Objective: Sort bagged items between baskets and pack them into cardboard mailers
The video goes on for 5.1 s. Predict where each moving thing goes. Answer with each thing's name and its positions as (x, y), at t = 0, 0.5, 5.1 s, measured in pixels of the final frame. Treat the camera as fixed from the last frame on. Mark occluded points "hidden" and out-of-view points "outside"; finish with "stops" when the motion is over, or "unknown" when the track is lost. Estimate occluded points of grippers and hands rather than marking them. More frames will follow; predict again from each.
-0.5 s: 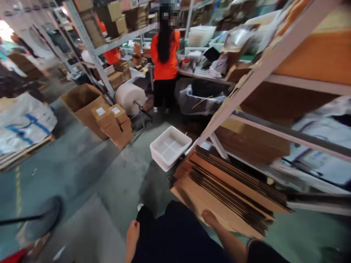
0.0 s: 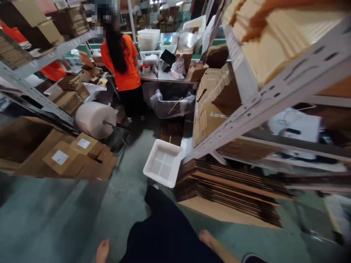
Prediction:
empty white plastic basket: (163, 163) (165, 163) outside

